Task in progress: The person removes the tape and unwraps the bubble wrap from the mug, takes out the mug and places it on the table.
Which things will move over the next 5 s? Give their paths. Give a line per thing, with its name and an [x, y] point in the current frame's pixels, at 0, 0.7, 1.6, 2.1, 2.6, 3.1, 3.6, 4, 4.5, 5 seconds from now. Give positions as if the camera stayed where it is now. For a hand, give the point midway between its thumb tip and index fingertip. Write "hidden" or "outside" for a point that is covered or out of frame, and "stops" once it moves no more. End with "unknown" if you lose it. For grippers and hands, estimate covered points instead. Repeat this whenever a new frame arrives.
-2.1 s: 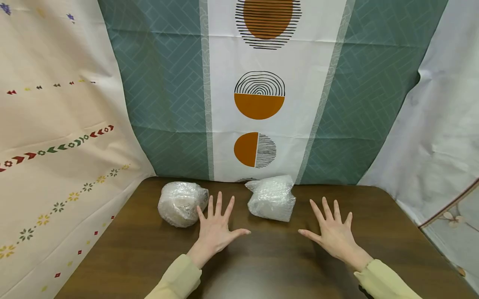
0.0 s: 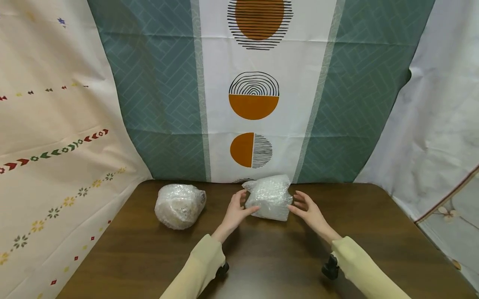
clear bubble wrap sheet: [268, 198] [268, 197] [268, 200] [267, 205] [266, 208] [266, 213] stops
left hand: [250, 198] [252, 200] [252, 206] [251, 211] [249, 216] [249, 222] [248, 227] stops
right hand: [291, 199] [283, 199] [281, 204] [282, 210] [281, 215] [281, 220] [282, 225] [284, 222] [286, 226] [279, 236]

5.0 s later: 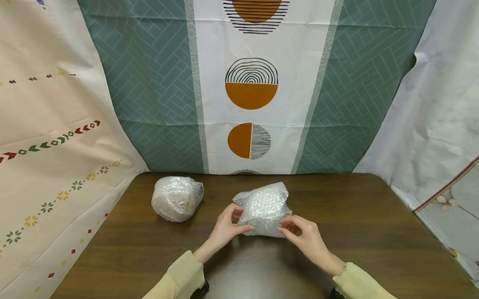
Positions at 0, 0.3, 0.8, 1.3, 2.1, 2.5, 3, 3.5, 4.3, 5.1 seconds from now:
right hand: [278, 229] [275, 230] [270, 228] [270, 227] [269, 228] [268, 229] [268, 229] [268, 230] [265, 229] [269, 226]

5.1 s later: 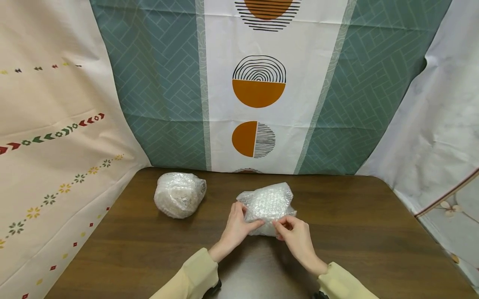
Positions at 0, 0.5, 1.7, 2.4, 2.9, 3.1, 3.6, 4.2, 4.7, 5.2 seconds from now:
right hand: [272, 226] [273, 225] [274, 225] [273, 227] [274, 227] [271, 227] [270, 221] [272, 215] [275, 205] [276, 186]

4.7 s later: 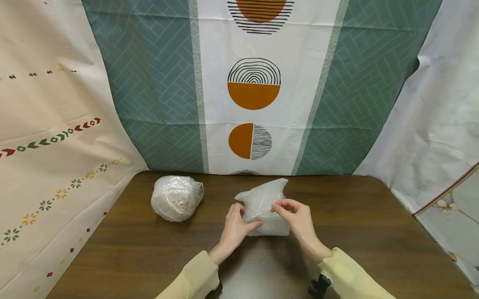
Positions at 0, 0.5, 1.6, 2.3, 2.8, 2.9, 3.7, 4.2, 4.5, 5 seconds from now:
clear bubble wrap sheet: [264, 206] [266, 206] [264, 200] [264, 201] [264, 202] [265, 202] [266, 206] [260, 206] [257, 208] [254, 209]
left hand: [252, 218] [252, 218] [257, 212] [257, 212] [258, 213] [258, 214] [253, 207] [232, 206] [221, 212] [209, 219]
right hand: [271, 206] [272, 187] [274, 177] [281, 195] [280, 203] [280, 205] [280, 210] stops

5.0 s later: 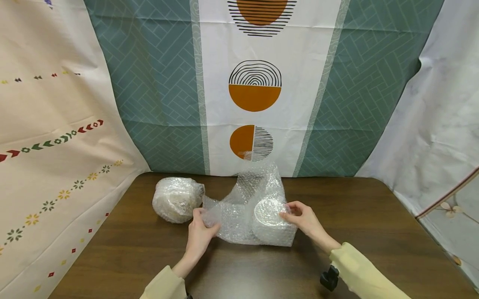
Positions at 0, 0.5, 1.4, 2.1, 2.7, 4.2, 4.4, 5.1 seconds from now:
left hand: [210, 220] [208, 218] [234, 214] [256, 205] [256, 199] [256, 197] [256, 198] [264, 233]

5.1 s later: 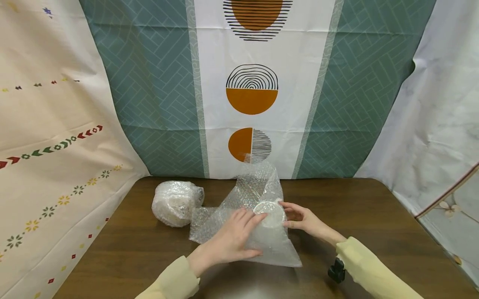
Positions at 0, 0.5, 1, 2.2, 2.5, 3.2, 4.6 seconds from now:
clear bubble wrap sheet: [254, 218] [250, 222] [246, 231] [243, 238] [243, 238] [244, 243] [244, 243]
left hand: [263, 235] [266, 252] [260, 287] outside [249, 291] [252, 253] [258, 213]

